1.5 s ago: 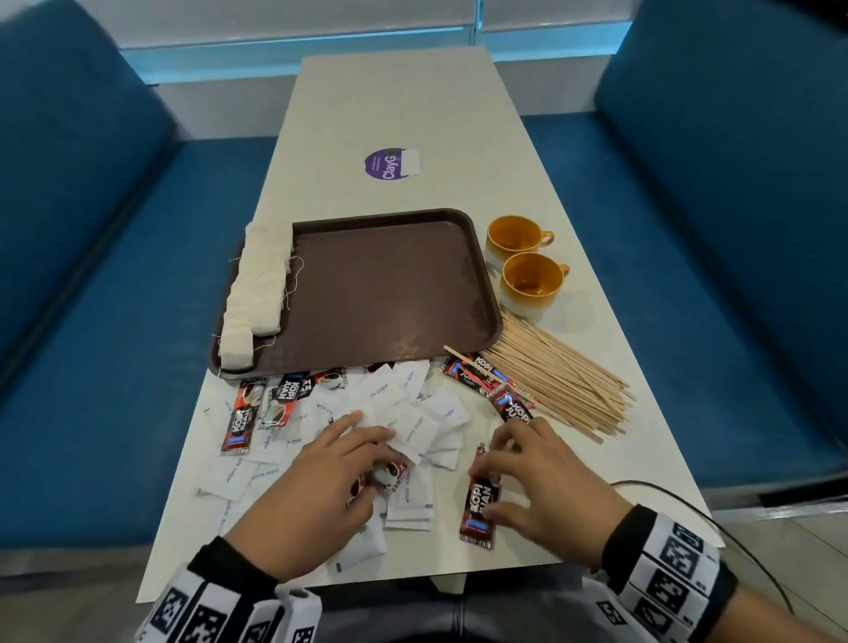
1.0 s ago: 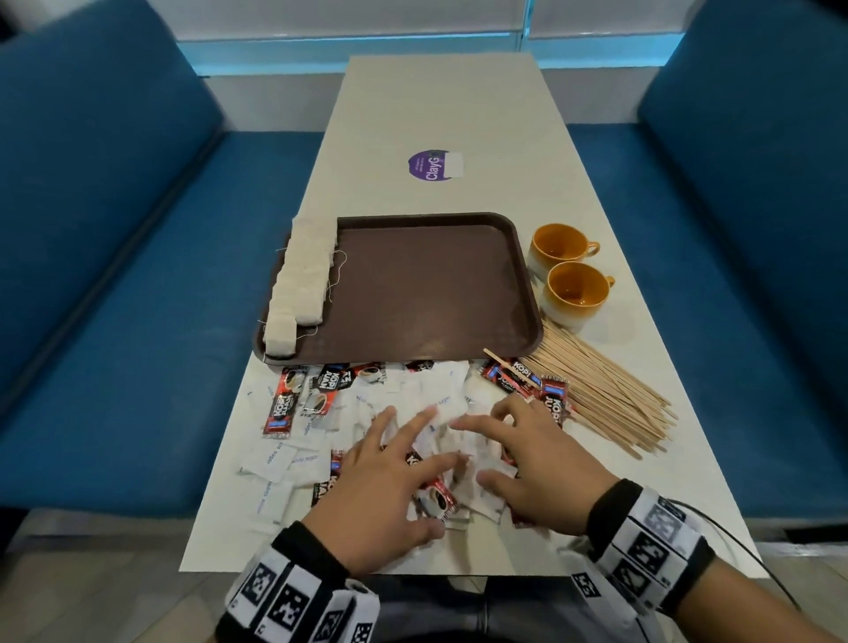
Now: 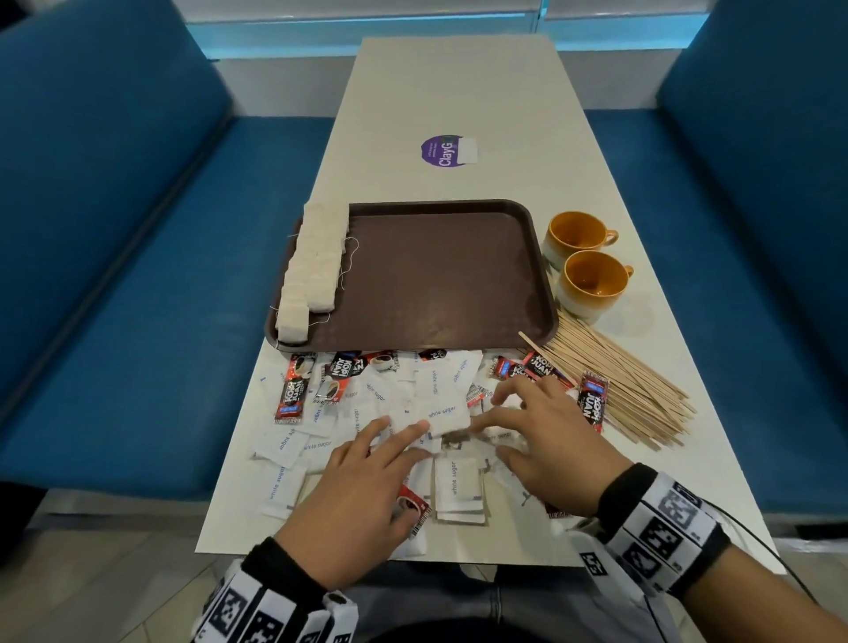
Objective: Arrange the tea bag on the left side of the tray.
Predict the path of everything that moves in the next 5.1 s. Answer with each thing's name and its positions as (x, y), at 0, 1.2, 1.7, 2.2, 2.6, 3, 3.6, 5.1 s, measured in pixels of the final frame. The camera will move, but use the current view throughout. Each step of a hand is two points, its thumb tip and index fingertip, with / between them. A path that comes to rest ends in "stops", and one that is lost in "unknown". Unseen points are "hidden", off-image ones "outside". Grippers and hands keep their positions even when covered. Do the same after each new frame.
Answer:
bunch of tea bags: hidden (434, 374) (387, 405) (375, 405) (404, 383) (388, 382) (383, 377) (357, 393)
tea bag: hidden hidden (461, 420) (444, 387) (430, 386) (424, 386) (397, 434) hidden
pile of white sugar packets: (424, 437) (406, 440) stops
red and black coffee sachet: (412, 505) (393, 499) stops
left hand: (422, 502)/(434, 446) (394, 454)/(398, 415) (402, 410)/(397, 410) (378, 399)/(380, 401) (405, 383)/(408, 373) (408, 391)/(403, 378) (363, 394)/(394, 373) (361, 393)/(359, 405)
right hand: (489, 445)/(466, 425) (452, 375)/(455, 377) (450, 429)/(450, 404) (455, 384)/(456, 386) (439, 375)/(434, 376) (435, 398)/(441, 380) (414, 422)/(416, 420) (433, 415)/(438, 422)

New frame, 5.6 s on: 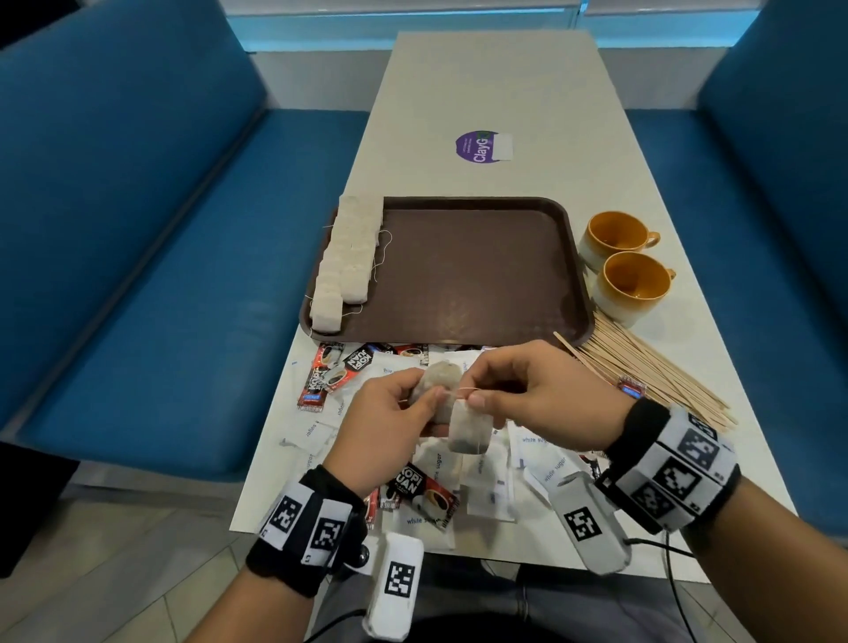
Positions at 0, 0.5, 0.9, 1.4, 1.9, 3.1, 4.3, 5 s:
bunch of tea bags: (439, 384) (444, 401) (426, 414) (410, 396) (408, 398) (451, 404) (455, 447) (449, 433)
tea bag: hidden hidden hidden hidden (485, 445) (465, 419) hidden hidden
pile of white sugar packets: (450, 437) (450, 437) (450, 437) (450, 437) (450, 437) hidden (458, 422) (460, 429)
left hand: (437, 388)/(451, 387) (450, 408)/(456, 404) (427, 427)/(425, 427) (412, 406)/(423, 410) (413, 399)/(419, 403) (449, 387)/(471, 379) (465, 452)/(458, 455) (459, 442)/(454, 446)
right hand: (469, 396)/(464, 400) (484, 374)/(487, 378) (480, 419)/(501, 410) (492, 413)/(499, 423) (491, 410)/(483, 401) (465, 397)/(467, 389) (499, 411)/(495, 363) (492, 385)/(484, 347)

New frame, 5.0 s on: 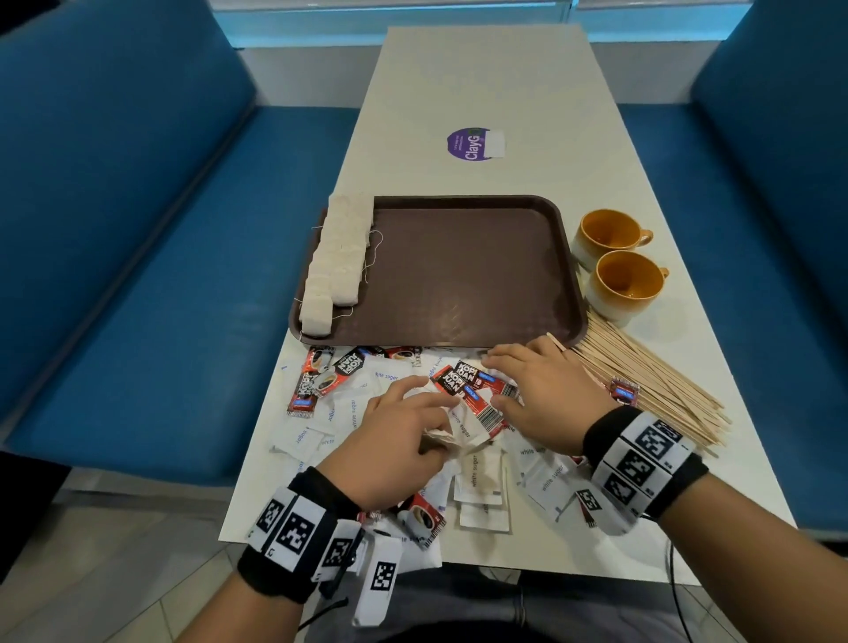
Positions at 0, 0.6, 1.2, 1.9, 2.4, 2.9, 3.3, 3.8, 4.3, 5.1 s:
bunch of tea bags: (441, 437) (424, 421) (411, 408) (416, 383) (418, 389) (426, 407) (375, 414) (363, 416) (414, 428) (293, 510)
tea bag: hidden (486, 370) (479, 366) (448, 400) (451, 395) hidden hidden hidden hidden hidden
pile of white sugar packets: (450, 437) (438, 457) (438, 457) (438, 457) (438, 457) (438, 457) (438, 457) (438, 457) (438, 457) (412, 438)
red and black coffee sachet: (419, 518) (419, 518) (419, 518) (419, 518) (419, 518) (419, 518) (419, 518) (419, 518) (419, 518) (389, 506)
left hand: (452, 447)/(447, 450) (439, 429)/(436, 431) (424, 416)/(430, 409) (419, 373)/(441, 378) (415, 406)/(429, 391) (419, 386)/(450, 391) (389, 416)/(396, 410) (380, 425)/(384, 404) (429, 428)/(435, 423) (313, 523)/(319, 522)
right hand: (485, 387)/(477, 349) (489, 363)/(489, 360) (482, 369)/(476, 346) (446, 398)/(448, 386) (454, 376)/(461, 374) (444, 394)/(454, 395) (456, 485)/(454, 459) (457, 505)/(452, 477) (465, 452)/(464, 444) (437, 565)/(402, 542)

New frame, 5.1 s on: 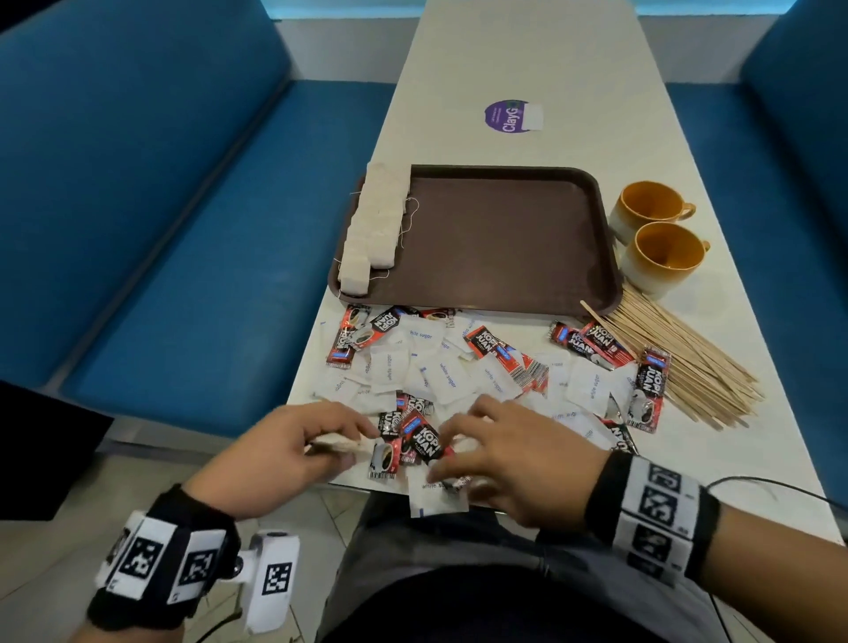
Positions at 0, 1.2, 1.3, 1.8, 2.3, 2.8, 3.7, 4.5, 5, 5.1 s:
bunch of tea bags: (337, 444) (371, 449) (343, 426) (383, 411) (370, 442) (405, 478) (347, 435) (505, 432) (486, 431) (486, 434)
pile of white sugar packets: (450, 384) (431, 371) (429, 372) (428, 367) (418, 370) (410, 379) (426, 377) (495, 379) (489, 373) (490, 373)
red and black coffee sachet: (648, 388) (648, 388) (648, 388) (648, 388) (648, 388) (648, 388) (648, 388) (648, 388) (651, 364) (644, 366)
left hand: (353, 459)/(361, 455) (393, 461)/(384, 464) (358, 438)/(351, 441) (389, 417)/(379, 428) (391, 454)/(383, 455) (421, 487)/(417, 494) (356, 441)/(350, 452) (514, 440)/(507, 445) (496, 441)/(496, 443) (494, 444)/(497, 447)
right hand: (468, 505)/(435, 483) (462, 414)/(438, 387) (471, 417)/(448, 396) (455, 405)/(436, 372) (422, 381)/(411, 347) (423, 367)/(416, 327) (494, 358)/(482, 332) (581, 452)/(575, 422) (570, 412)/(570, 368) (561, 417)/(557, 374)

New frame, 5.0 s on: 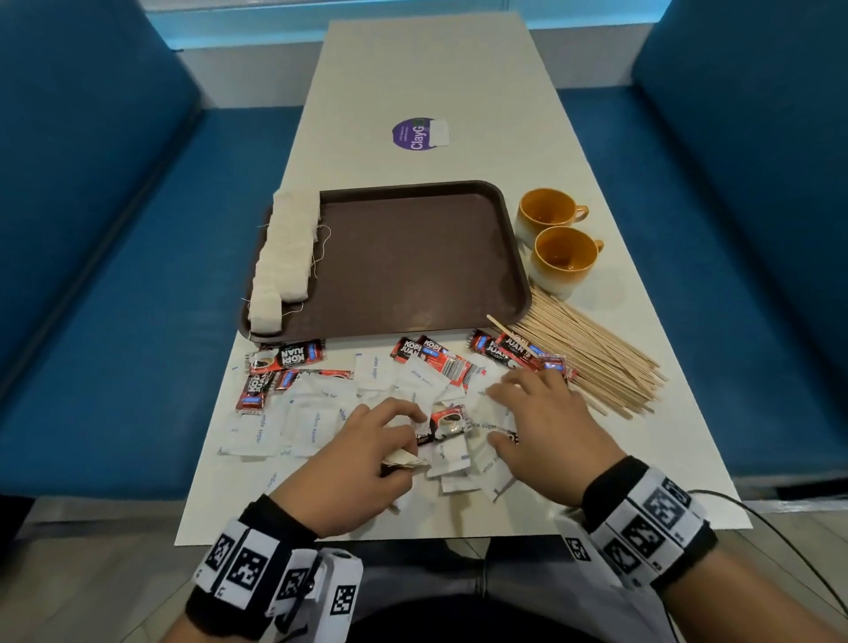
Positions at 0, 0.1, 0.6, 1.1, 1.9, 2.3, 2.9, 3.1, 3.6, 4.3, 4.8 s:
bunch of tea bags: (404, 460) (402, 464) (397, 496) (390, 458) (398, 469) (369, 477) (306, 466) (318, 475) (295, 481) (301, 490) (296, 482)
pile of white sugar packets: (391, 404) (390, 405) (386, 416) (384, 413) (381, 408) (374, 418) (371, 411) (356, 412) (341, 418) (339, 408) (338, 409)
left hand: (416, 468)/(413, 472) (412, 473)/(413, 477) (400, 507)/(406, 506) (402, 467)/(402, 467) (405, 478)/(406, 476) (376, 485)/(378, 480) (324, 469)/(314, 475) (331, 478)/(323, 483) (305, 485)/(302, 483) (318, 499)/(315, 501) (310, 490)/(309, 492)
right hand: (487, 426)/(486, 381) (478, 432)/(473, 389) (492, 407)/(497, 397) (450, 397)/(455, 400) (438, 390)/(426, 374) (435, 397)/(416, 383) (426, 421)/(400, 395) (379, 440)/(356, 403) (352, 456)/(333, 438) (366, 497)/(354, 493) (375, 464)/(356, 434)

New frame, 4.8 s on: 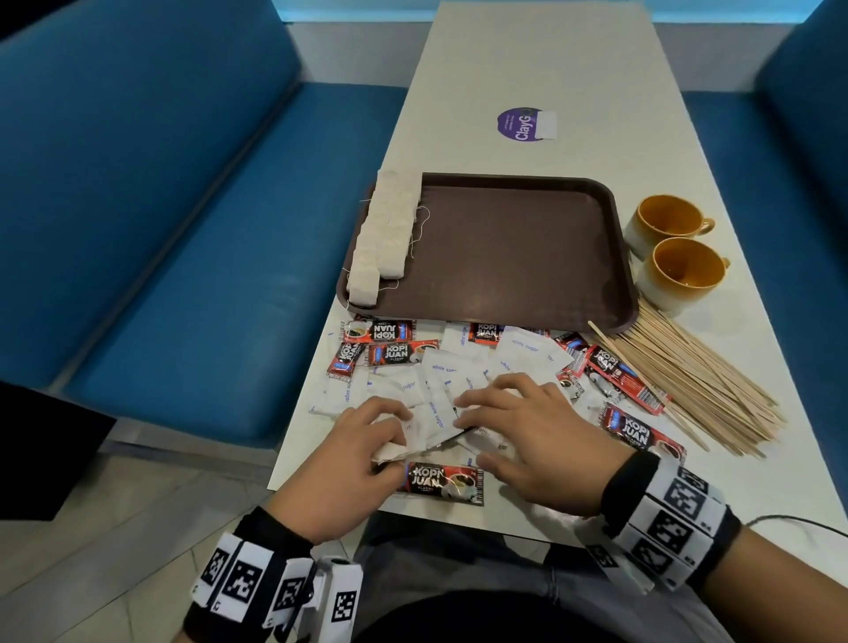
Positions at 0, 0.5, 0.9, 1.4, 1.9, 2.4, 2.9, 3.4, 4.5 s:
bunch of tea bags: (390, 453) (401, 429) (359, 394) (388, 398) (362, 391) (331, 443) (407, 476) (443, 468) (359, 323)
pile of white sugar packets: (444, 391) (447, 398) (445, 410) (480, 417) (479, 412) (486, 412) (486, 412) (491, 411) (469, 404)
red and black coffee sachet: (440, 481) (440, 481) (440, 481) (440, 481) (440, 481) (440, 481) (453, 485) hidden (429, 451)
red and black coffee sachet: (347, 357) (347, 357) (342, 345) (346, 345) (365, 343) (378, 370) (378, 370) (378, 370) hidden
red and black coffee sachet: (641, 435) (641, 435) (641, 434) (641, 433) (606, 427) (613, 419) (611, 418) (595, 410) hidden
left hand: (401, 464)/(402, 466) (410, 435)/(412, 442) (371, 400)/(365, 415) (397, 402)/(395, 418) (368, 399)/(370, 406) (352, 450)/(341, 457) (425, 489)/(420, 495) (457, 481)/(463, 483) (386, 317)/(387, 328)
right hand: (470, 451)/(450, 418) (467, 423)/(454, 405) (488, 402)/(475, 388) (610, 470)/(598, 423) (589, 486)/(573, 422) (598, 504)/(614, 503) (597, 458)/(599, 447) (588, 431)/(584, 403) (431, 251)/(434, 250)

